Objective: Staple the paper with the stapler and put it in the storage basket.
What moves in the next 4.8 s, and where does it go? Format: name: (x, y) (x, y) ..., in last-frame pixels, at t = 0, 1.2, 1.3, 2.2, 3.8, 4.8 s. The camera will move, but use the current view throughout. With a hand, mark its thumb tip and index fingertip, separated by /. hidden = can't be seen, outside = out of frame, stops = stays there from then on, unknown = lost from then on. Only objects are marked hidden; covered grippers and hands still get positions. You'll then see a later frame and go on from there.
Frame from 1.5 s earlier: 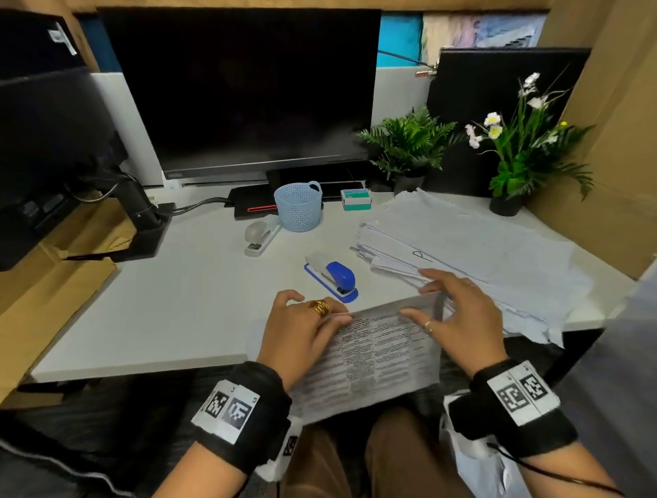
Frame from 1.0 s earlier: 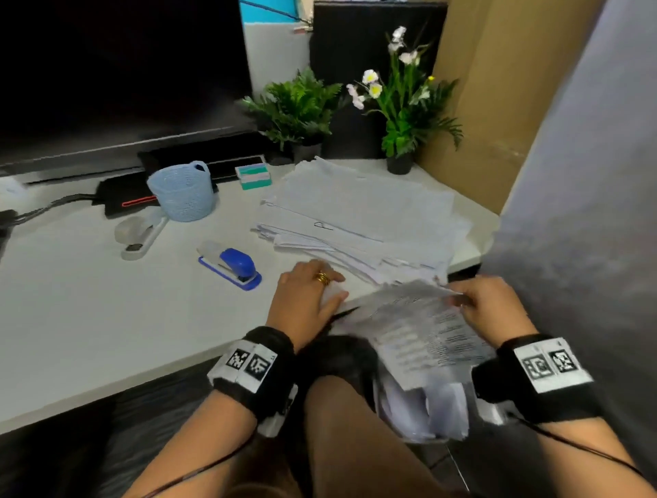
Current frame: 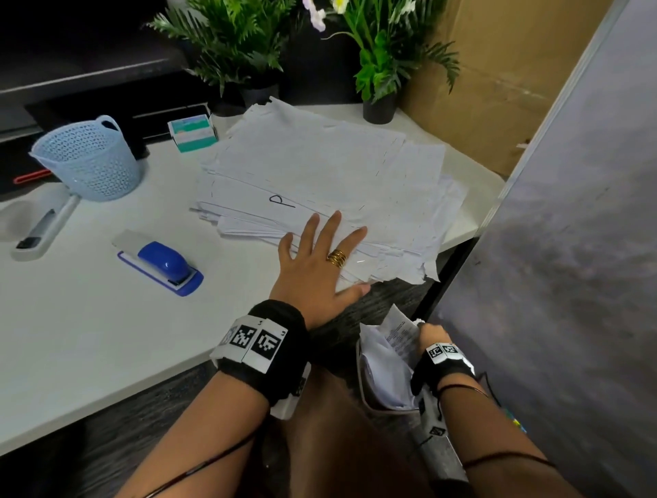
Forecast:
printed paper sheets: (402, 337) (366, 353) stops
torn-edged white paper sheets: (334, 175) (328, 181) (326, 190) (21, 152) (123, 358) (139, 336)
blue stapler: (160, 264) (160, 264) (160, 264) (160, 264) (147, 252) (144, 186)
left hand: (371, 282)/(362, 223) (364, 290)/(337, 228) (339, 294)/(325, 234) outside outside (16, 322)/(2, 304)
right hand: (420, 340)/(415, 332) (349, 239)/(355, 194) (345, 251)/(348, 206) (212, 224)/(222, 238) (107, 231)/(143, 242) (134, 189)/(152, 186)

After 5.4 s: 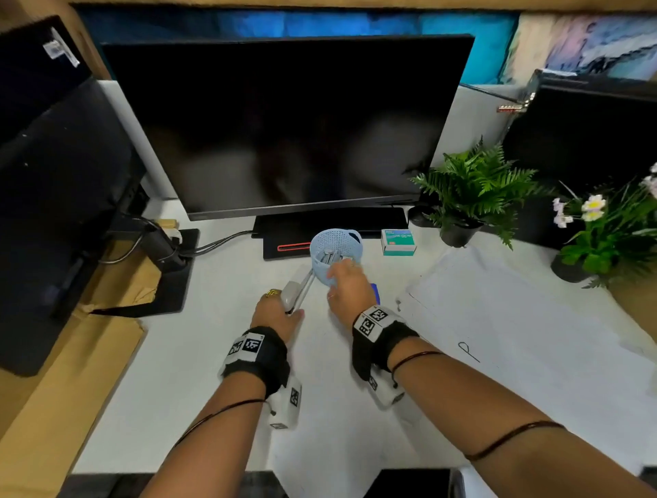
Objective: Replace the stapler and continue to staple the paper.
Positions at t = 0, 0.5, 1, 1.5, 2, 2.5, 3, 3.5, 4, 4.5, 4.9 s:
grey-white stapler: (297, 294) (281, 309) (305, 300) (315, 302) (312, 315) (329, 304) (341, 298) (338, 298) (330, 297) stops
left hand: (302, 311)/(287, 304) (285, 328)/(284, 318) (283, 322)/(283, 307) (284, 317)/(284, 306) (283, 319)/(291, 308) (317, 240)/(322, 239) (335, 258)/(332, 255) (333, 250)/(331, 252) (306, 264)/(308, 262) (300, 286)/(307, 281) (304, 290)/(312, 284)
right hand: (336, 286)/(331, 270) (290, 303)/(284, 286) (324, 282)/(327, 265) (359, 292)/(355, 273) (349, 352)/(316, 310) (366, 335)/(336, 298) (371, 327)/(344, 291) (369, 329)/(343, 292) (369, 329)/(342, 293) (368, 333)/(339, 297) (371, 336)/(339, 298)

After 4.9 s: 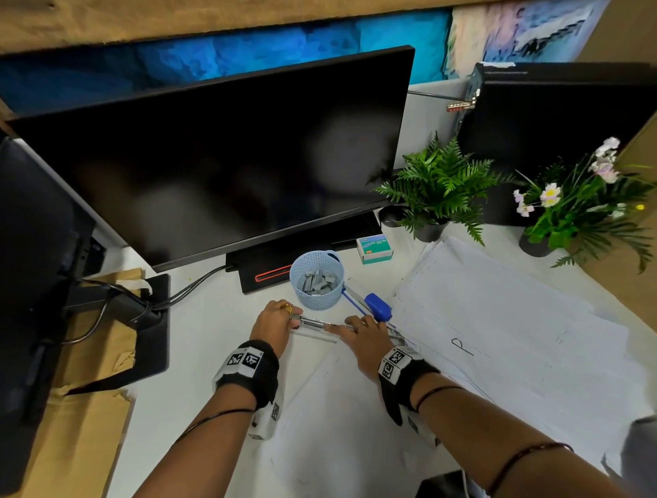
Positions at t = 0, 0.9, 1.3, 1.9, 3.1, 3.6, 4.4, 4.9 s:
torn-edged white paper sheets: (339, 431) (339, 431) (339, 431) (339, 431) (339, 431) (362, 439) (384, 468) outside
grey-white stapler: (320, 328) (318, 328) (319, 329) (327, 332) (307, 331) (336, 301) (420, 372) (468, 468)
left hand: (291, 320)/(298, 311) (288, 321)/(301, 317) (298, 326)/(307, 311) (292, 325)/(302, 314) (313, 382)/(282, 356) (317, 393)/(317, 381) (345, 402)/(324, 380) outside/(290, 493)
right hand: (365, 352)/(328, 320) (364, 352)/(328, 322) (364, 352)/(327, 321) (355, 341)/(351, 315) (315, 352)/(319, 322) (339, 313)/(342, 295) (428, 379)/(419, 356) outside/(495, 443)

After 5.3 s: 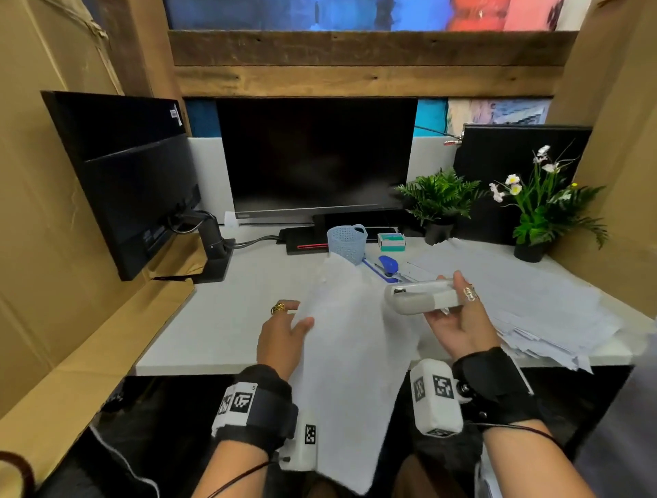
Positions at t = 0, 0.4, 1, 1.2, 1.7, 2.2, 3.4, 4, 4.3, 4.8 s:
torn-edged white paper sheets: (349, 365) (310, 386) (334, 343) (359, 345) (414, 343) (434, 345) (381, 385) (386, 367) (400, 359) (438, 356)
grey-white stapler: (423, 298) (358, 326) (407, 307) (427, 298) (453, 279) (455, 282) (399, 308) (392, 312) stops
left hand: (307, 314)/(302, 307) (329, 333)/(319, 308) (318, 309)/(311, 288) (342, 304)/(331, 279) (388, 301)/(388, 304) (411, 299)/(414, 302) (325, 318)/(355, 305) (364, 313)/(362, 311) (377, 322)/(370, 323) (394, 336)/(391, 321)
right hand: (451, 273)/(448, 277) (332, 285)/(333, 291) (401, 261)/(400, 267) (432, 273)/(435, 271) (476, 237)/(462, 241) (435, 260)/(442, 273) (383, 290)/(397, 290) (384, 330)/(380, 317) (407, 321)/(403, 325) (480, 349)/(479, 333)

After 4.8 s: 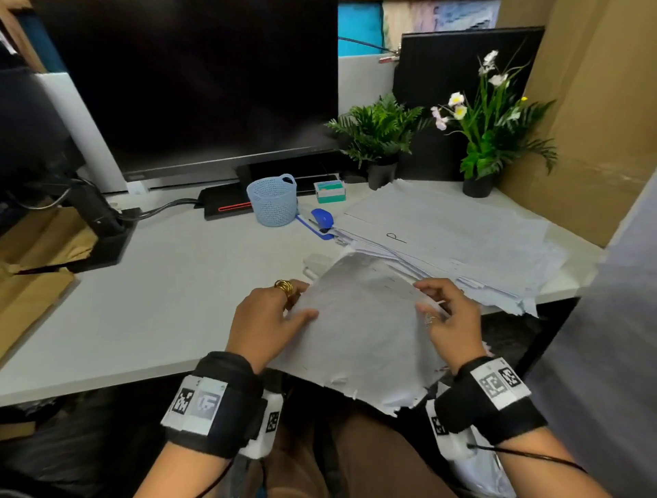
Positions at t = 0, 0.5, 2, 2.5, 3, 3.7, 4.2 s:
torn-edged white paper sheets: (361, 331) (456, 368) (482, 414) (479, 412) (474, 424) stops
left hand: (317, 308)/(314, 290) (445, 320)/(440, 312) (451, 314)/(440, 270) (451, 314)/(440, 269) (451, 312)/(440, 268) (450, 313)/(433, 264) (445, 314)/(425, 270)
right hand: (419, 306)/(414, 290) (500, 348)/(487, 352) (495, 447)/(494, 406) (527, 420)/(509, 403) (482, 421)/(484, 418) (493, 308)/(492, 327) (454, 260)/(465, 243)

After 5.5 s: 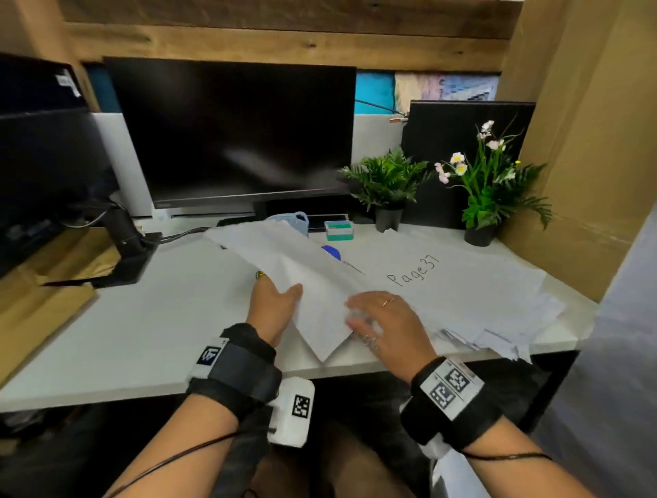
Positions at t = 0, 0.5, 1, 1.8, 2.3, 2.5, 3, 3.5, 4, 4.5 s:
plain white paper sheets: (303, 277) (260, 348) (286, 350) (309, 392) (311, 401) (307, 398) (312, 394) (300, 409) (302, 389) (309, 346)
grey-white stapler: hidden (329, 307) (347, 267) (343, 256) (344, 269) (340, 273) (344, 276) (346, 292) (342, 293) (337, 294)
left hand: (299, 288)/(287, 270) (217, 362)/(191, 323) (224, 322)/(229, 299) (295, 302)/(292, 303) (302, 306)/(296, 310) (302, 304)/(296, 309) (307, 298)/(303, 300) (288, 315)/(285, 318) (282, 304)/(279, 308) (319, 302)/(318, 306)
right hand: (347, 311)/(345, 304) (321, 308)/(342, 298) (336, 254)/(343, 256) (337, 237)/(336, 233) (334, 248)/(332, 255) (337, 247)/(333, 256) (335, 255)/(336, 266) (332, 279)/(348, 285) (321, 313)/(324, 298) (352, 311)/(350, 314)

